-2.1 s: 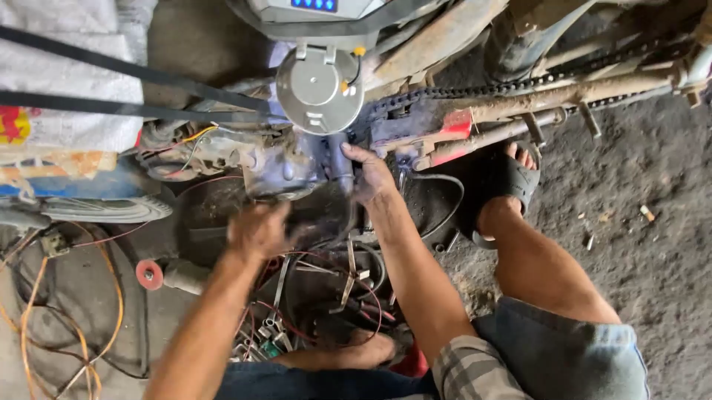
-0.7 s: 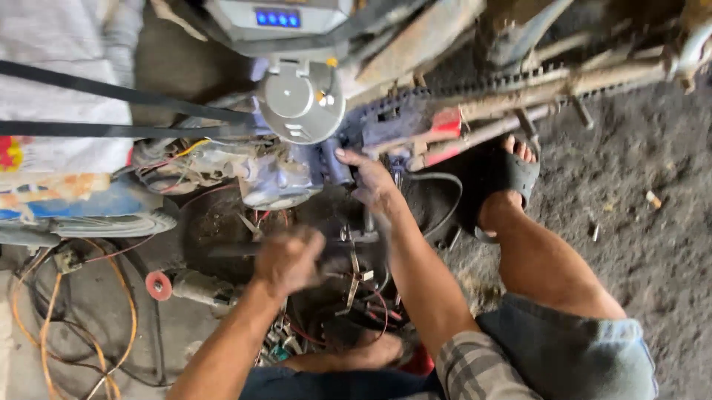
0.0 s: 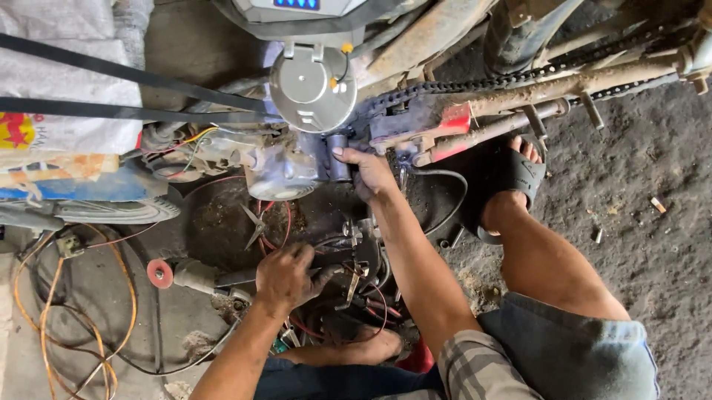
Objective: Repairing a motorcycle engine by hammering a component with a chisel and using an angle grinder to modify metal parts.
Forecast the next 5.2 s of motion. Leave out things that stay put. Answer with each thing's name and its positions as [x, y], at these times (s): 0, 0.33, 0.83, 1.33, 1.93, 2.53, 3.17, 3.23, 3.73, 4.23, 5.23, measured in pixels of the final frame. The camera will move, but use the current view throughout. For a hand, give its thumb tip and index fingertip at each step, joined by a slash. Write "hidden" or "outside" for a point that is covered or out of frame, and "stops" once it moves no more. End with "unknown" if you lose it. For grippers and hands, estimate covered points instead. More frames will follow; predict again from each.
dark claw hammer: [303, 270] [283, 224] [296, 261] [289, 232] [312, 274] [320, 261] [291, 258] [294, 258] [286, 229] [306, 267] [299, 268]
left hand: [336, 271]/[309, 259] [300, 228]/[275, 220] [315, 273]/[296, 258] [306, 241]/[285, 224] [339, 281]/[319, 265] [334, 274]/[320, 251] [315, 265]/[291, 251] [307, 268]/[294, 249] [301, 233]/[278, 223] [329, 276]/[309, 257] [324, 275]/[299, 263]

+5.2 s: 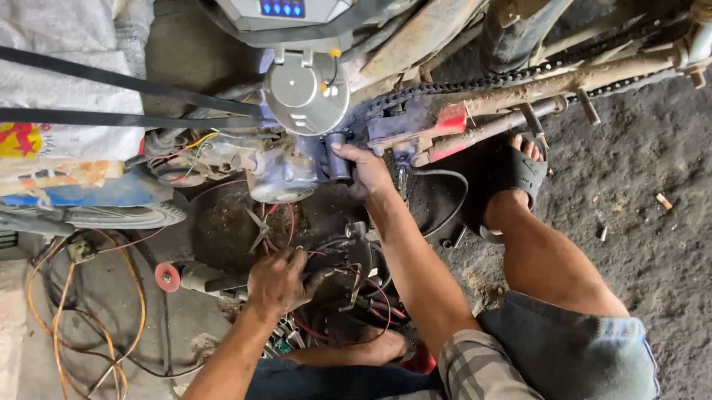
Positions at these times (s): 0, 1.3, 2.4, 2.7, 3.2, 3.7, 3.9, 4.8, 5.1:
dark claw hammer: [300, 270] [315, 263] [292, 223] [305, 283] [290, 284] [306, 271] [296, 243] [320, 282] [319, 265]
dark metal tube socket: [338, 157] [345, 159] [342, 161] [344, 179] [344, 160] stops
left hand: [325, 276]/[301, 265] [341, 276]/[316, 257] [314, 232]/[292, 215] [332, 282]/[305, 272] [309, 275]/[291, 280] [326, 291]/[304, 258] [314, 254]/[293, 237] [339, 291]/[318, 273] [333, 274]/[322, 251]
right hand: [331, 146]/[338, 145] [337, 151]/[344, 150] [341, 149]/[345, 148] [351, 161]/[341, 169] [350, 150]/[342, 153] [349, 142]/[337, 155] [346, 145]/[335, 156] [340, 144]/[341, 152] [337, 148]/[338, 153]

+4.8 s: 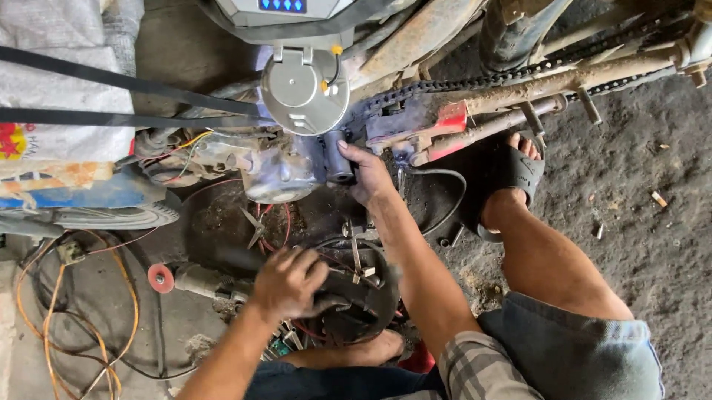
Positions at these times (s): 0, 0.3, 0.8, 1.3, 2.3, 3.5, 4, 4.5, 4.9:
dark claw hammer: [317, 283] [316, 266] [306, 279] [267, 230] [301, 231] [289, 247] [310, 270] [306, 229] [304, 271]
left hand: [336, 293]/[315, 275] [331, 275]/[319, 253] [334, 288]/[310, 272] [290, 230]/[265, 219] [323, 232]/[296, 223] [304, 262]/[288, 245] [333, 277]/[311, 264] [305, 237]/[299, 239] [328, 275]/[308, 261]
right hand: [337, 143]/[338, 151] [334, 147]/[335, 152] [324, 164]/[331, 161] [331, 141]/[334, 147] [336, 151]/[343, 154] [329, 143]/[342, 141] [331, 152]/[339, 149] [339, 148]/[350, 143] [330, 170]/[338, 165]

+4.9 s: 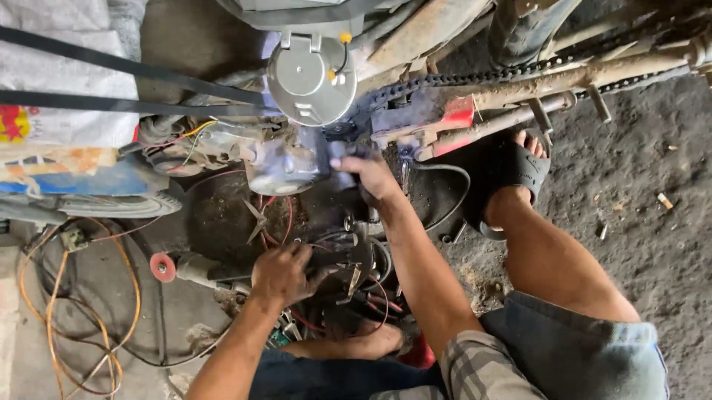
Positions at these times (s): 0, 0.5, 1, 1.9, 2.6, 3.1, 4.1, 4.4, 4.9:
dark claw hammer: [304, 266] [288, 228] [304, 266] [314, 239] [312, 235] [303, 278] [297, 218] [310, 279] [290, 246]
dark metal tube socket: [342, 164] [338, 151] [343, 157] [341, 151] [342, 151] [341, 164] [339, 150] [341, 171] [341, 150]
left hand: [327, 270]/[307, 256] [312, 230]/[292, 222] [327, 274]/[307, 257] [327, 256]/[316, 232] [321, 240]/[320, 226] [333, 282]/[311, 274] [312, 237]/[296, 224] [338, 283]/[318, 270] [317, 255]/[292, 239]
right hand: [332, 165]/[340, 160] [334, 140]/[339, 146] [332, 152]/[339, 147] [337, 141]/[349, 133] [339, 145]/[351, 135] [334, 163]/[337, 153] [336, 133]/[337, 140] [333, 163]/[339, 166] [337, 135]/[337, 142]

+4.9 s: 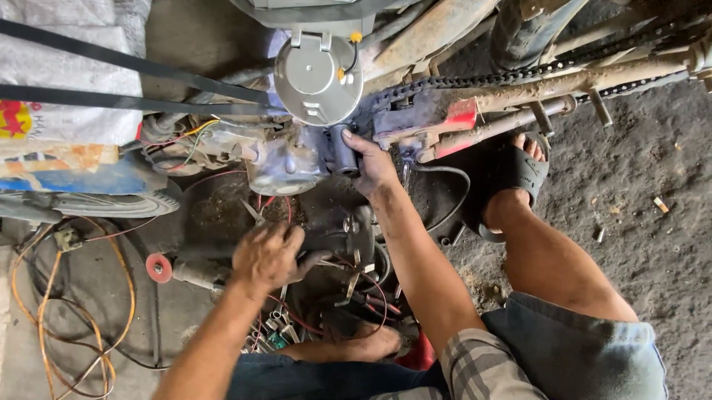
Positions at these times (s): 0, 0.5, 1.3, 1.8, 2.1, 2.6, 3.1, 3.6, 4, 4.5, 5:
dark claw hammer: [293, 244] [285, 234] [318, 237] [313, 292] [305, 278] [278, 220] [287, 213] [300, 277] [313, 247] [303, 274] [292, 287]
left hand: [320, 254]/[295, 238] [309, 233]/[288, 218] [331, 257]/[318, 235] [338, 296]/[321, 284] [324, 274]/[311, 272] [294, 226]/[278, 216] [281, 226]/[275, 226] [329, 285]/[302, 271] [322, 263]/[310, 250] [332, 278]/[308, 261] [317, 285]/[296, 284]
right hand: [340, 134]/[340, 140] [339, 136]/[342, 143] [342, 134]/[340, 139] [352, 141]/[340, 150] [356, 134]/[343, 141] [348, 130]/[331, 142] [350, 127]/[333, 139] [345, 142]/[341, 148] [347, 129]/[335, 142] [336, 155]/[342, 153] [356, 120]/[350, 132]

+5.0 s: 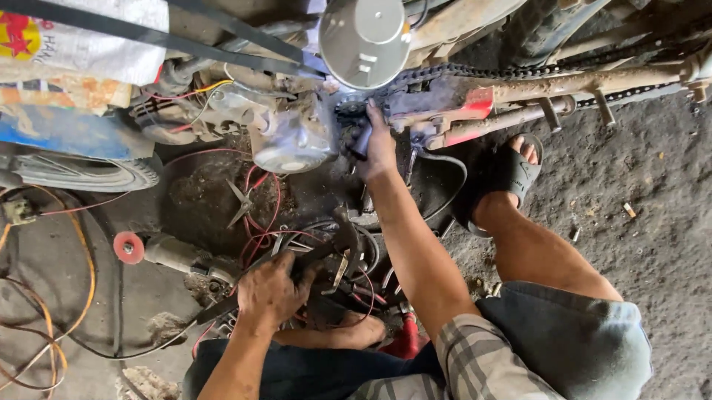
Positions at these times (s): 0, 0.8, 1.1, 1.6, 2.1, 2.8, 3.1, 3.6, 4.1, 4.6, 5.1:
dark claw hammer: [287, 270] [292, 268] [293, 266] [295, 266] [298, 264] [281, 194] [286, 208] [310, 261] [320, 214] [309, 251] [307, 228]
dark metal tube socket: [362, 140] [360, 147] [355, 143] [363, 147] [356, 131] [352, 130] [353, 132] [357, 131] [358, 131] [353, 140] [356, 131]
left hand: [314, 268]/[291, 267] [316, 266]/[297, 260] [316, 264]/[298, 267] [318, 264]/[301, 264] [323, 265]/[302, 263] [302, 202]/[277, 189] [302, 217]/[282, 207] [342, 265]/[314, 247] [328, 213]/[320, 210] [338, 256]/[313, 240] [314, 230]/[302, 220]
right hand: [370, 100]/[361, 113] [369, 107]/[364, 122] [360, 118]/[359, 129] [367, 133]/[363, 134] [359, 114]/[351, 121] [361, 113]/[348, 120] [357, 111]/[343, 121] [359, 112]/[346, 120] [361, 112]/[350, 120] [346, 131]/[350, 136] [348, 117]/[350, 122]

